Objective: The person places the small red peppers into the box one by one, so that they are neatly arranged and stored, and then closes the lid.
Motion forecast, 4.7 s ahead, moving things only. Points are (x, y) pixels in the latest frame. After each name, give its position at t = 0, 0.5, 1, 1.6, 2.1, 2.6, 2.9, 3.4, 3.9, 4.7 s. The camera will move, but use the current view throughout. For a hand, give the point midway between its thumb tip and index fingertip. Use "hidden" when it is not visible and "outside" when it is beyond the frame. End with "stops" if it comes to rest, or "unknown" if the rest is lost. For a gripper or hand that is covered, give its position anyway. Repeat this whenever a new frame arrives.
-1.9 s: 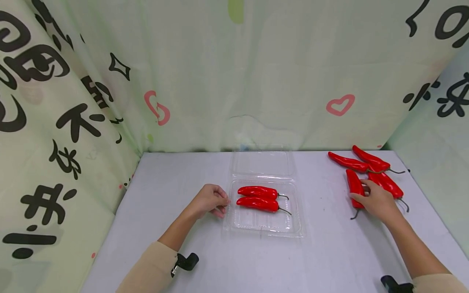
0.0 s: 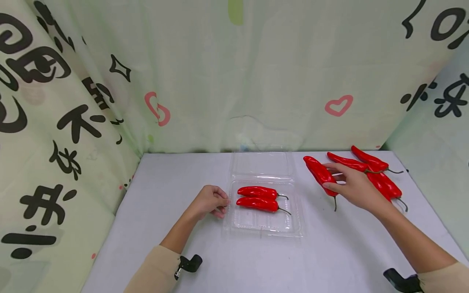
red chili pepper: (321, 175) (305, 176) (288, 179) (271, 184) (263, 193) (261, 203) (259, 206) (259, 212) stops
right hand: (327, 176) (312, 177) (296, 181) (280, 186) (273, 193) (270, 203) (269, 207) (269, 212) (269, 214) (269, 216)

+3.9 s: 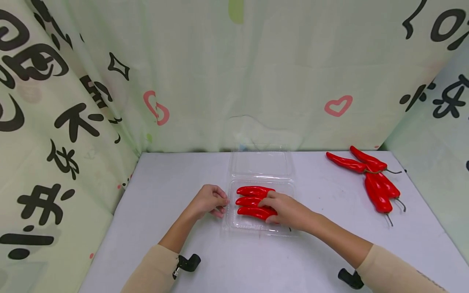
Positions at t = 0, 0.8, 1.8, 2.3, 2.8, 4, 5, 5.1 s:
right hand: (268, 214) (269, 216) (270, 216) (272, 216) (275, 213) (321, 192) (369, 185) (373, 185)

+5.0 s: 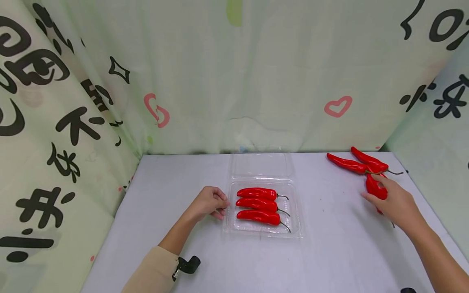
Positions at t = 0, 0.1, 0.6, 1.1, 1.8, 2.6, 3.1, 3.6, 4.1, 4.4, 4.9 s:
red chili pepper: (377, 193) (377, 193) (378, 195) (377, 195) (376, 195) (373, 194) (372, 194) (372, 194) (369, 192) (362, 188) (345, 183)
right hand: (370, 186) (374, 186) (383, 190) (386, 197) (385, 198) (380, 198) (380, 198) (378, 198) (375, 196) (367, 192) (349, 188)

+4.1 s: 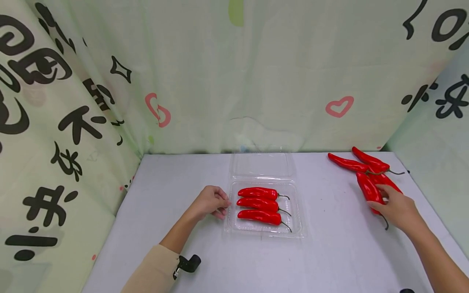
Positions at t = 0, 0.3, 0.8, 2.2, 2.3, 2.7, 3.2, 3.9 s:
red chili pepper: (370, 192) (364, 188) (346, 183) (297, 183) (293, 185) (280, 191) (267, 204) (257, 214)
right hand: (377, 196) (368, 192) (350, 188) (304, 188) (301, 189) (289, 195) (276, 204) (268, 215)

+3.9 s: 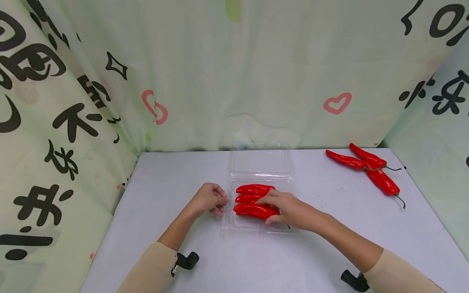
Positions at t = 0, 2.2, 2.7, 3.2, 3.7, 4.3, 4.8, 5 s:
red chili pepper: (256, 212) (252, 220) stops
right hand: (267, 212) (264, 219) (264, 219) (264, 219) (265, 219) (268, 214) (278, 210) (283, 207)

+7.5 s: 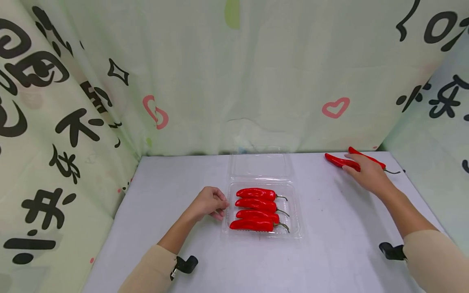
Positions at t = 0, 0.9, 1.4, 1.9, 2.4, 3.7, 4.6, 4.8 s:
right hand: (347, 164) (348, 164) (348, 166) (347, 168) (347, 169) (345, 171) (350, 173) (349, 174)

